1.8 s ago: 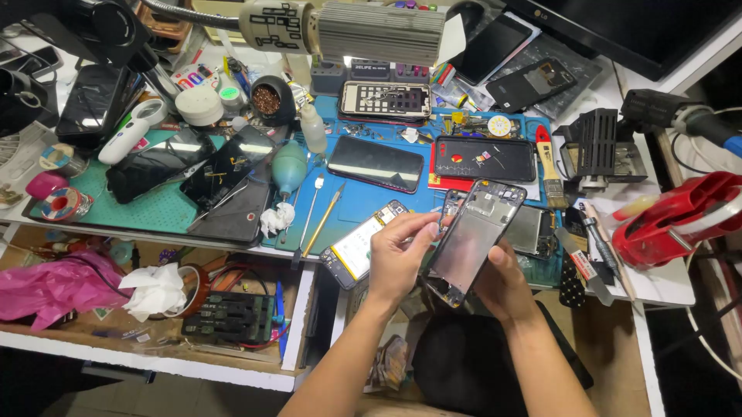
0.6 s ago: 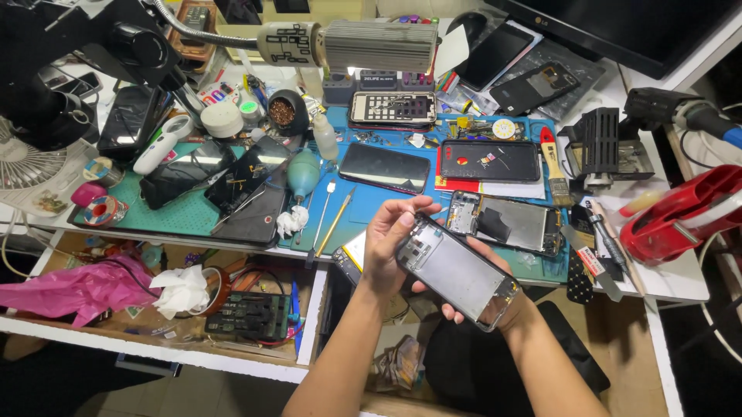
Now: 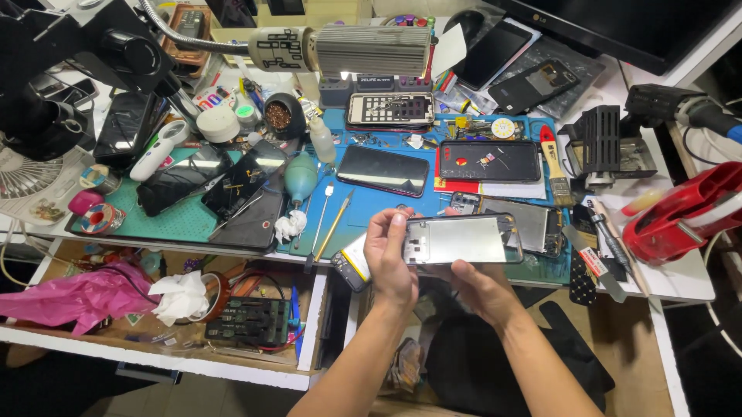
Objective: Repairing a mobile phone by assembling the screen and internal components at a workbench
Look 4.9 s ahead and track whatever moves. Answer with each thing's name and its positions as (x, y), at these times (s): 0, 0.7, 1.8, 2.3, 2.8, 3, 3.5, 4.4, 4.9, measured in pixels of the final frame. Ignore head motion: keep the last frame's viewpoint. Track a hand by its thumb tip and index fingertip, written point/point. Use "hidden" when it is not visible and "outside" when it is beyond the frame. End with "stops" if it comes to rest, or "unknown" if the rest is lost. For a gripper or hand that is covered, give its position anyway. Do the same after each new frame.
black phone frame with silver inner plate: (460, 240) (489, 233) (474, 242) (472, 242) (465, 246) (469, 243) (483, 239) (491, 239) (490, 239)
left hand: (397, 216)/(398, 215) (435, 223)/(429, 213) (443, 245)/(442, 230) (440, 242)/(442, 231) (441, 245)/(439, 235) (442, 243)/(440, 235) (372, 201)/(375, 201) (500, 155)/(502, 151) (535, 137)/(535, 137)
right hand: (444, 264)/(446, 212) (514, 237)/(460, 211) (488, 255)/(450, 218) (478, 255)/(450, 219) (470, 263)/(445, 219) (481, 257)/(447, 218) (506, 251)/(455, 220) (519, 246)/(470, 218) (515, 239)/(472, 212)

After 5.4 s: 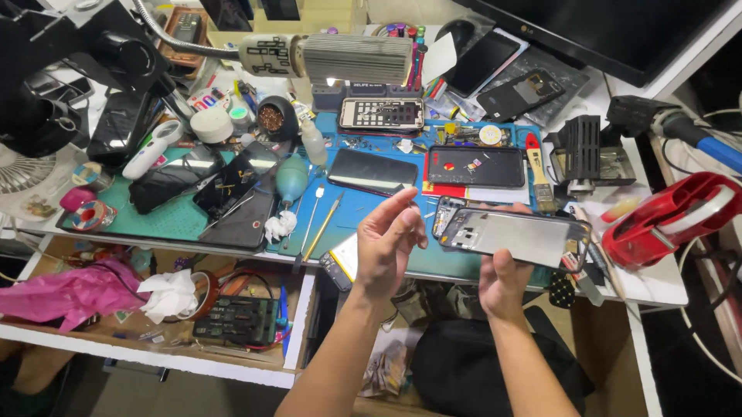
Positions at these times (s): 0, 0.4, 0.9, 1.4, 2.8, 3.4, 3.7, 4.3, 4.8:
black phone frame with silver inner plate: (511, 235) (515, 256) (484, 255) (458, 254) (456, 257) (450, 259) (445, 264) (450, 263) (455, 264)
left hand: (415, 213)/(415, 190) (435, 234)/(436, 227) (445, 233)/(447, 232) (436, 230)/(431, 225) (439, 231)/(435, 225) (442, 236)/(437, 225) (440, 237)/(435, 225) (441, 234)/(437, 231) (445, 236)/(438, 237)
right hand: (501, 254)/(516, 207) (470, 232)/(547, 214) (454, 245)/(514, 245) (461, 243)/(475, 208) (471, 259)/(448, 211) (448, 277)/(442, 215) (446, 280)/(436, 215) (450, 269)/(437, 216) (464, 262)/(444, 212)

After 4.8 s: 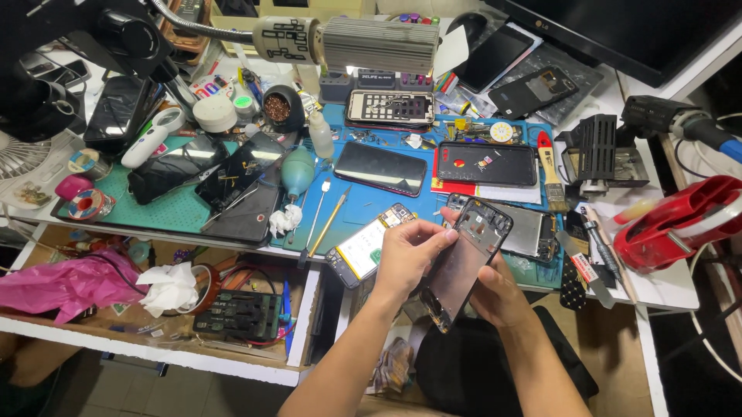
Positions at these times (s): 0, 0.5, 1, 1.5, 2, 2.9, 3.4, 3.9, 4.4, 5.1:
black phone frame with silver inner plate: (467, 263) (465, 264) (464, 265) (463, 266) (461, 265) (465, 263) (460, 266) (456, 267) (453, 266) (450, 269)
right hand: (479, 261)/(456, 209) (486, 269)/(453, 215) (487, 268)/(451, 214) (480, 269)/(446, 214) (476, 270)/(447, 215) (485, 268)/(440, 222) (469, 272)/(444, 212) (461, 277)/(442, 214) (451, 287)/(445, 216) (445, 291)/(439, 222)

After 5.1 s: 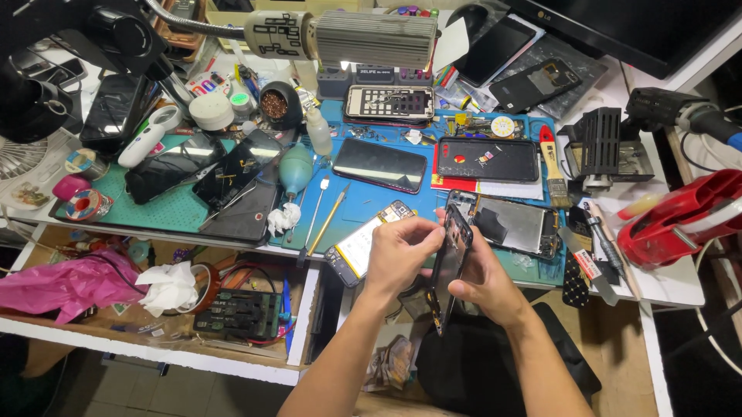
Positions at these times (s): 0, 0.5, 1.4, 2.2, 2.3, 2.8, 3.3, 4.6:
right hand: (444, 291)/(438, 220) (444, 286)/(437, 218) (460, 274)/(442, 208) (453, 285)/(443, 212) (452, 286)/(444, 214) (457, 284)/(444, 211) (449, 288)/(442, 216) (458, 282)/(445, 216)

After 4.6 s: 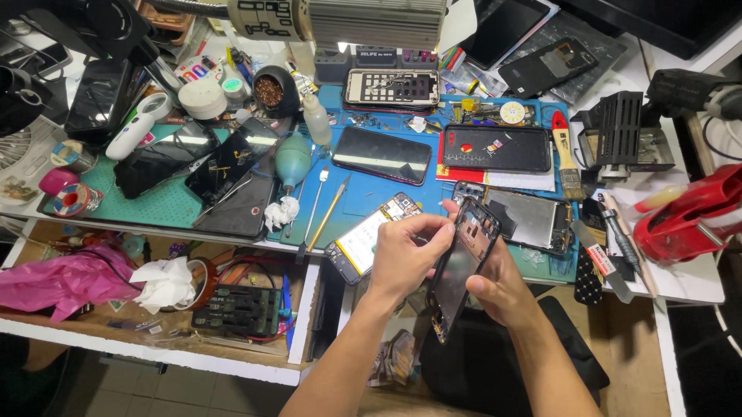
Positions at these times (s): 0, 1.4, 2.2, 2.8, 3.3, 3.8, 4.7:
black phone frame with silver inner plate: (464, 268) (471, 264) (470, 265) (506, 241) (505, 240) (471, 260) (481, 263)
left hand: (455, 228)/(457, 226) (456, 235)/(458, 227) (457, 239)/(456, 227) (475, 250)/(446, 184) (476, 244)/(466, 195) (457, 229)/(458, 227) (456, 237)/(459, 229)
right hand: (465, 285)/(450, 212) (484, 267)/(452, 208) (483, 269)/(453, 209) (519, 248)/(508, 196) (523, 254)/(507, 193) (476, 279)/(463, 198) (501, 285)/(461, 202)

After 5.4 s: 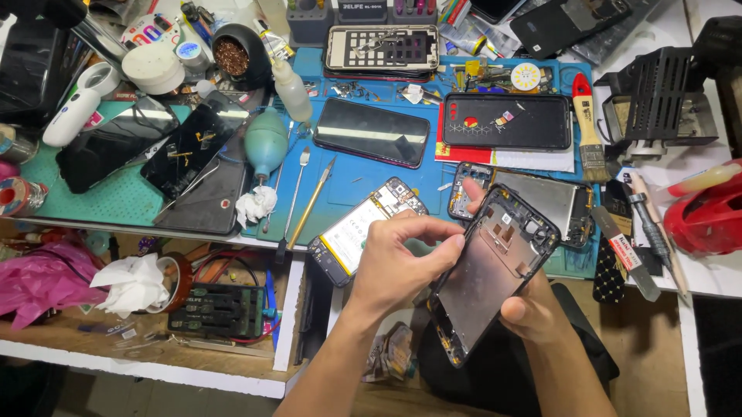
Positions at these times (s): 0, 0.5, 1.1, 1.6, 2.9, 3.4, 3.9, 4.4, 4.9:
black phone frame with silver inner plate: (492, 273) (484, 274) (473, 278) (485, 281) (480, 279) (486, 278) (481, 281) (480, 284) (496, 274)
left hand: (462, 243)/(462, 236) (453, 236)/(456, 243) (458, 237)/(457, 240) (459, 241)/(461, 237) (453, 240)/(462, 242) (457, 238)/(464, 237) (457, 234)/(462, 237) (453, 234)/(455, 242) (449, 233)/(452, 221)
right hand: (508, 321)/(464, 189) (502, 306)/(461, 191) (466, 322)/(470, 195) (502, 309)/(462, 193) (501, 306)/(457, 197) (507, 298)/(461, 192) (503, 301)/(460, 196) (504, 301)/(455, 208) (543, 274)/(453, 198)

